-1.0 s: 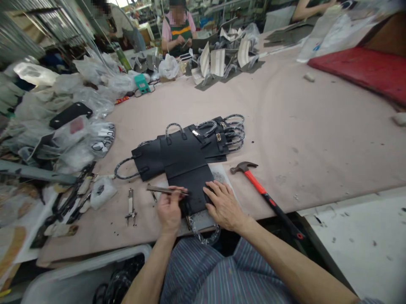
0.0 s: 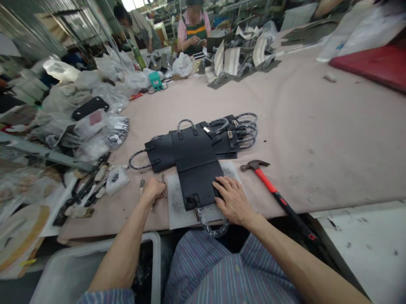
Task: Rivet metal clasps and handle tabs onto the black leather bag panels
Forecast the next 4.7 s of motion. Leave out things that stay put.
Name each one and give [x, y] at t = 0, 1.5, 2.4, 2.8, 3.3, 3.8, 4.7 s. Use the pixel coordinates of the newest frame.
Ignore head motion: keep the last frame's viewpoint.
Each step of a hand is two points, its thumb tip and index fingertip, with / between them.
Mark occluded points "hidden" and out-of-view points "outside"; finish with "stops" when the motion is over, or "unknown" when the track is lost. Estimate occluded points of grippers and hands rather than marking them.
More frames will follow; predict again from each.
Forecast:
claw hammer with red and black handle: [273, 191] [273, 191] [271, 188] [270, 193] [278, 154] [270, 188] [270, 192]
thin steel hole punch: hidden [201, 188] [204, 190] [206, 190] [205, 188] [206, 190] [163, 176]
right hand: [218, 198]/[213, 184] [218, 198]/[214, 183] [269, 192]/[270, 186] [261, 186]/[261, 193] [252, 184]/[255, 192] [267, 190]/[270, 198] [217, 198]/[213, 183]

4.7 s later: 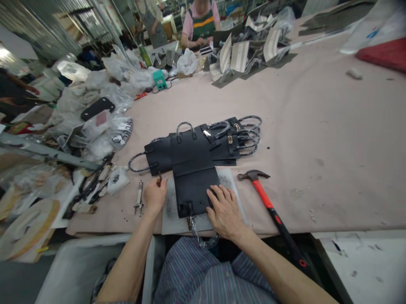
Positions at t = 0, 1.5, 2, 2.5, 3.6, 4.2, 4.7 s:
black leather bag panel with handles: [193, 171] outside hidden hidden hidden hidden hidden
black leather bag panel with handles: [163, 155] [163, 155] [163, 155] [163, 155] [171, 142] [202, 149] [198, 174]
left hand: [165, 179]/[164, 184] outside unknown

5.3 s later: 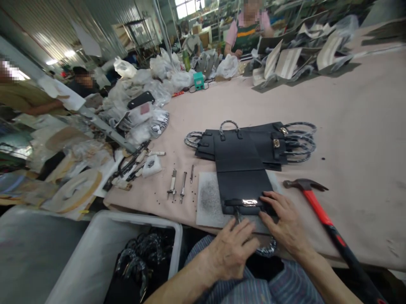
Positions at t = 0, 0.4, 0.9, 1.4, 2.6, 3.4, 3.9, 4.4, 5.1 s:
wide flat steel punch: [173, 185] [173, 185] [172, 181] [207, 190] [213, 201] [213, 200] [215, 202] [212, 207] [220, 200]
left hand: [247, 254]/[254, 242] [176, 182]/[177, 182] [178, 180]/[173, 183] [214, 192]/[212, 188] [226, 203]/[225, 200] [227, 202]/[224, 199] [228, 202]/[227, 200] [225, 204]/[226, 203] [230, 200]/[231, 200]

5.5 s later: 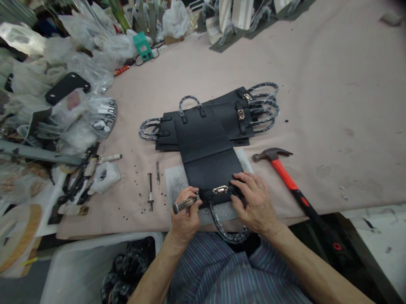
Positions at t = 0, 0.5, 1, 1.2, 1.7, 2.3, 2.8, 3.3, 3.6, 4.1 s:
wide flat steel punch: [185, 203] [182, 205] [182, 204] [184, 201] [191, 198] [187, 202] [185, 215] stops
left hand: [197, 199]/[198, 200] [197, 200]/[197, 201] [197, 199]/[196, 199] [197, 198]/[196, 198] [200, 197]/[201, 197] [199, 198]/[199, 199] [196, 205]/[196, 205] stops
right hand: [234, 195]/[231, 183] [234, 195]/[230, 183] [234, 195]/[231, 183] [234, 195]/[231, 183] [234, 196]/[230, 183] [234, 195]/[231, 183] [219, 186]/[216, 181] [200, 188]/[204, 186] stops

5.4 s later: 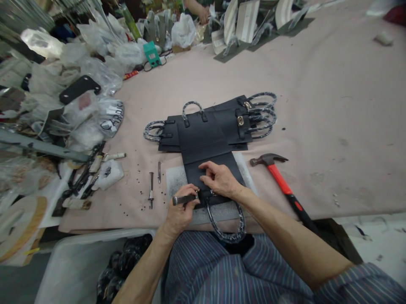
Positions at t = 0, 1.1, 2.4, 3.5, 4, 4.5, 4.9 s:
claw hammer with red and black handle: [287, 192] [285, 202] [255, 184] [283, 183] stops
wide flat steel punch: [185, 198] [194, 193] [192, 192] [174, 185] [205, 184] [217, 186] [225, 191]
left hand: [197, 197]/[197, 198] [198, 198]/[200, 197] [198, 198]/[200, 196] [188, 190]/[189, 188] [221, 185]/[217, 181] [232, 188]/[231, 184] [238, 191]/[238, 187]
right hand: [203, 177]/[200, 170] [272, 189]/[274, 195] [253, 198]/[258, 204] [229, 196]/[228, 176] [248, 196]/[243, 183] stops

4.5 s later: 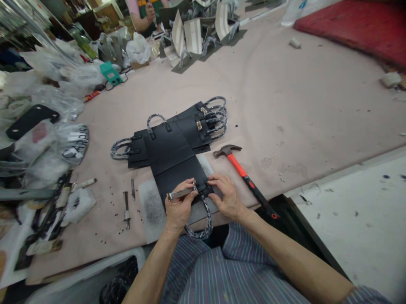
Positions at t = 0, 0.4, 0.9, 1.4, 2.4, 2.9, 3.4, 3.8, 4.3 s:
wide flat steel punch: [181, 193] [189, 195] [190, 192] [187, 197] [199, 209] [201, 211] [201, 212] [199, 210] [189, 201]
left hand: [195, 191]/[194, 187] [201, 192]/[200, 189] [201, 189]/[201, 187] [199, 191]/[200, 188] [202, 196]/[204, 192] [202, 197]/[204, 193] [202, 197]/[204, 192] [202, 197]/[203, 192] [200, 191]/[201, 189]
right hand: [211, 194]/[207, 185] [213, 193]/[208, 184] [213, 193]/[208, 183] [213, 193]/[208, 183] [201, 179]/[203, 178] [200, 178]/[202, 178] [199, 179]/[203, 178] [201, 179]/[203, 178] [205, 179]/[202, 174]

